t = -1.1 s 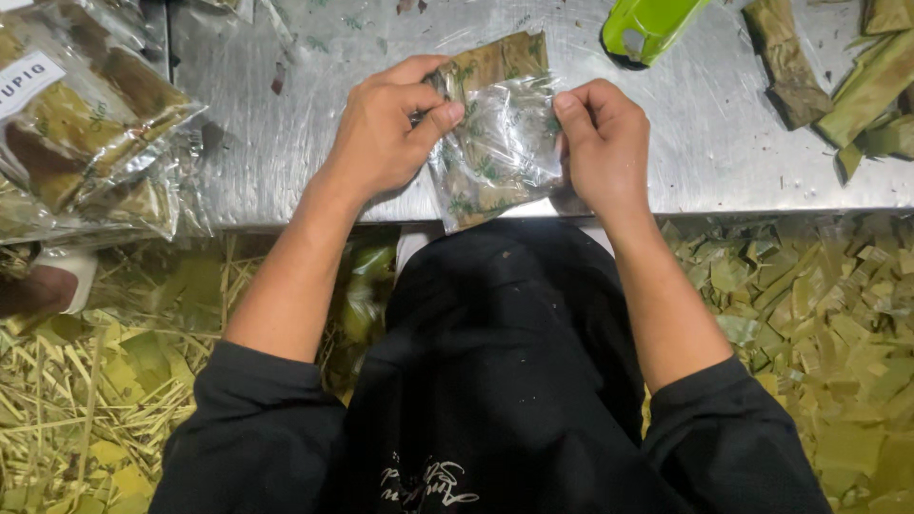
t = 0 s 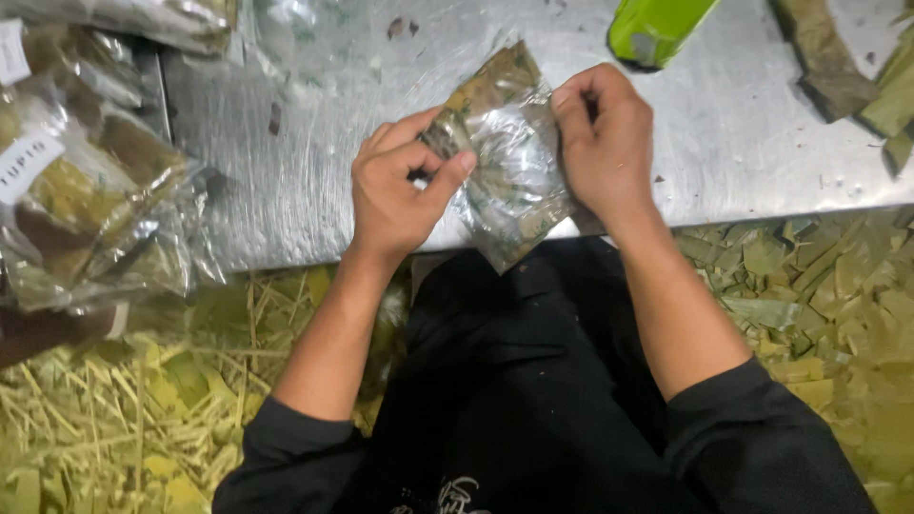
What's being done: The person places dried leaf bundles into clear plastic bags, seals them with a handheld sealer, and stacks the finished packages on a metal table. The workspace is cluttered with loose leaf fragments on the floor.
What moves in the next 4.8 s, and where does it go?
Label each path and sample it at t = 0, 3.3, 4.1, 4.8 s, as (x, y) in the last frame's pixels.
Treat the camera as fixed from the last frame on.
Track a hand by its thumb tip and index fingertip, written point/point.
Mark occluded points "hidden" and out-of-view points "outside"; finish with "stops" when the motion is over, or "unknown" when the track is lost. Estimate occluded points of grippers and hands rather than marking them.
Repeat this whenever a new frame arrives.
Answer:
clear plastic bag of leaf bundles: (504, 154) (508, 130) (524, 120) (533, 119)
left hand: (469, 160)/(438, 177) (494, 189)/(489, 176) (499, 177)/(467, 181) outside

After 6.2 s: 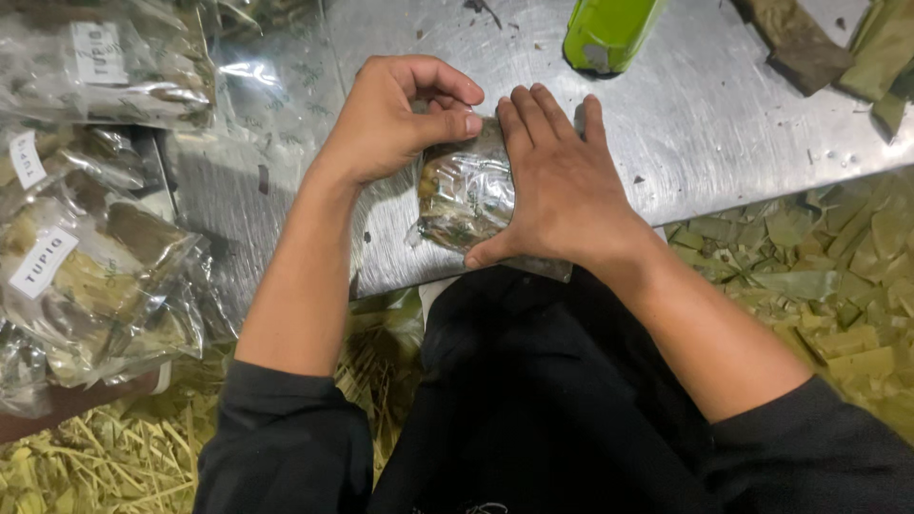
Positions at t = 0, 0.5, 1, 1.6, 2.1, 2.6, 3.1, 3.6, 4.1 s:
clear plastic bag of leaf bundles: (483, 194) (482, 186) (486, 186) (472, 183) (490, 197) (476, 188) (490, 175) stops
left hand: (473, 126)/(475, 100) (474, 148)/(477, 101) (463, 70)/(445, 23) (502, 55)/(470, 76) outside (500, 53)/(490, 69) (455, 217)/(455, 229) (459, 197)/(445, 233) (455, 185)/(392, 212)
right hand: (477, 269)/(514, 102) (478, 267)/(512, 96) (476, 268)/(515, 90) (471, 262)/(510, 93) (469, 266)/(508, 99) (471, 259)/(509, 95) (475, 254)/(533, 85) (476, 248)/(535, 82) (475, 246)/(534, 76)

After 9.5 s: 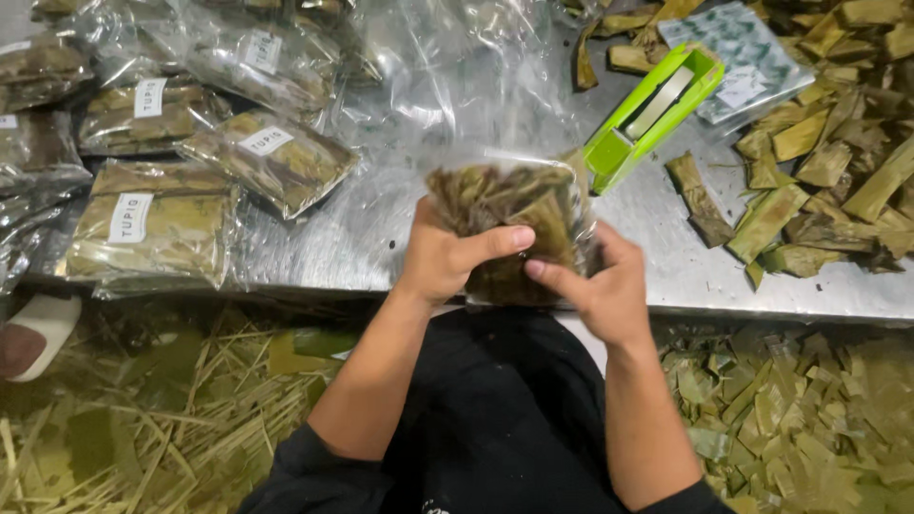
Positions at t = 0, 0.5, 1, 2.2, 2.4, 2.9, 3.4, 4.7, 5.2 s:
clear plastic bag of leaf bundles: (511, 226) (531, 257) (546, 270) (527, 243) (530, 243) (517, 296) (440, 201) (460, 227) (464, 228)
left hand: (526, 234)/(525, 192) (522, 248)/(526, 225) (535, 281)/(532, 247) (521, 265)/(514, 241) (508, 263)/(501, 224) (516, 227)/(492, 243) (586, 215)/(553, 176) (414, 321)/(422, 308) (434, 306)/(449, 272)
right hand: (532, 270)/(548, 219) (532, 272)/(553, 227) (567, 251)/(570, 219) (528, 275)/(544, 234) (529, 278)/(544, 243) (537, 269)/(543, 262) (436, 379)/(430, 353) (521, 311)/(518, 295) (508, 287)/(504, 273)

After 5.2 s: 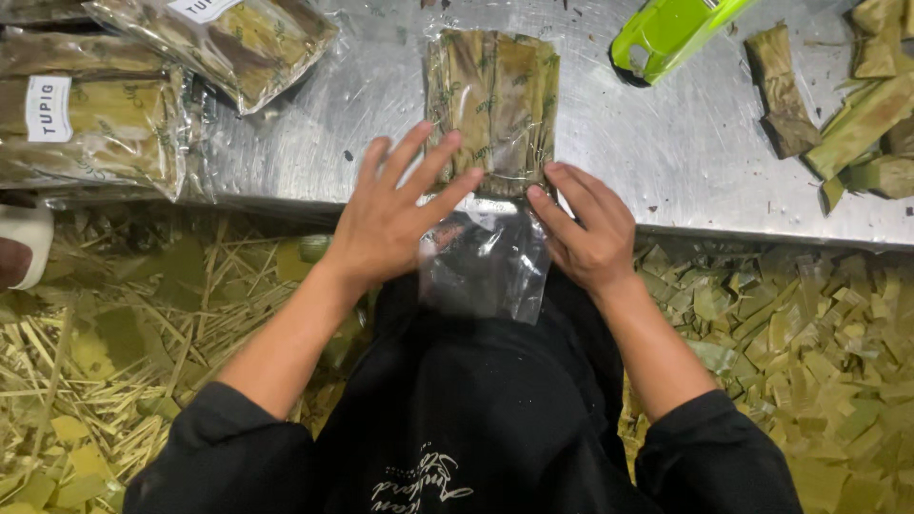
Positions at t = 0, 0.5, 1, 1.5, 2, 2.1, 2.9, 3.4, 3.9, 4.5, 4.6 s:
clear plastic bag of leaf bundles: (491, 126) (498, 110) (491, 116) (490, 115) (494, 125) (497, 122) (498, 125) (500, 127) (498, 119) (496, 106) (493, 108)
left hand: (449, 222)/(468, 183) (455, 217)/(475, 190) (432, 227)/(445, 216) (451, 223)/(431, 221) (448, 210)/(437, 206) (442, 213)/(440, 206) (431, 218)/(441, 209) (441, 223)/(450, 213) (455, 124)/(450, 151) (451, 86)/(433, 102) (459, 87)/(436, 92)
right hand: (540, 204)/(538, 189) (546, 202)/(547, 185) (549, 229)/(570, 218) (558, 230)/(558, 227) (544, 228)/(555, 224) (544, 229)/(554, 222) (546, 228)/(552, 227) (534, 223)/(537, 216) (552, 163)/(544, 182) (564, 93)/(535, 114) (563, 96)/(533, 115)

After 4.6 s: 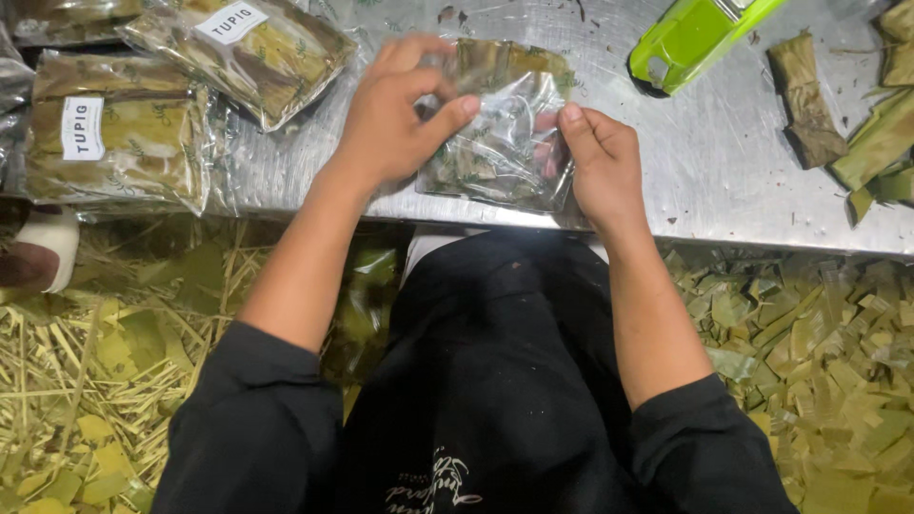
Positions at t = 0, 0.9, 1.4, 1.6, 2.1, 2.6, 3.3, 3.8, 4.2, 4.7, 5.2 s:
clear plastic bag of leaf bundles: (500, 123) (524, 162) (519, 159) (524, 155) (521, 156) (538, 170) (549, 166) (547, 164) (536, 171) stops
left hand: (465, 105)/(444, 110) (487, 150)/(454, 173) (475, 160)/(444, 182) (472, 163)/(446, 182) (473, 168)/(453, 177) (501, 191)/(482, 199) (514, 207)/(497, 212) (504, 198)/(484, 195) unknown
right hand: (568, 110)/(539, 129) (590, 117)/(575, 123) (565, 96)/(566, 123) (561, 87)/(573, 105) (548, 93)/(575, 89) (524, 195)/(580, 113) (516, 231)/(579, 93) (515, 236)/(579, 88) (511, 247)/(573, 99) (511, 251)/(573, 102) (512, 241)/(576, 99)

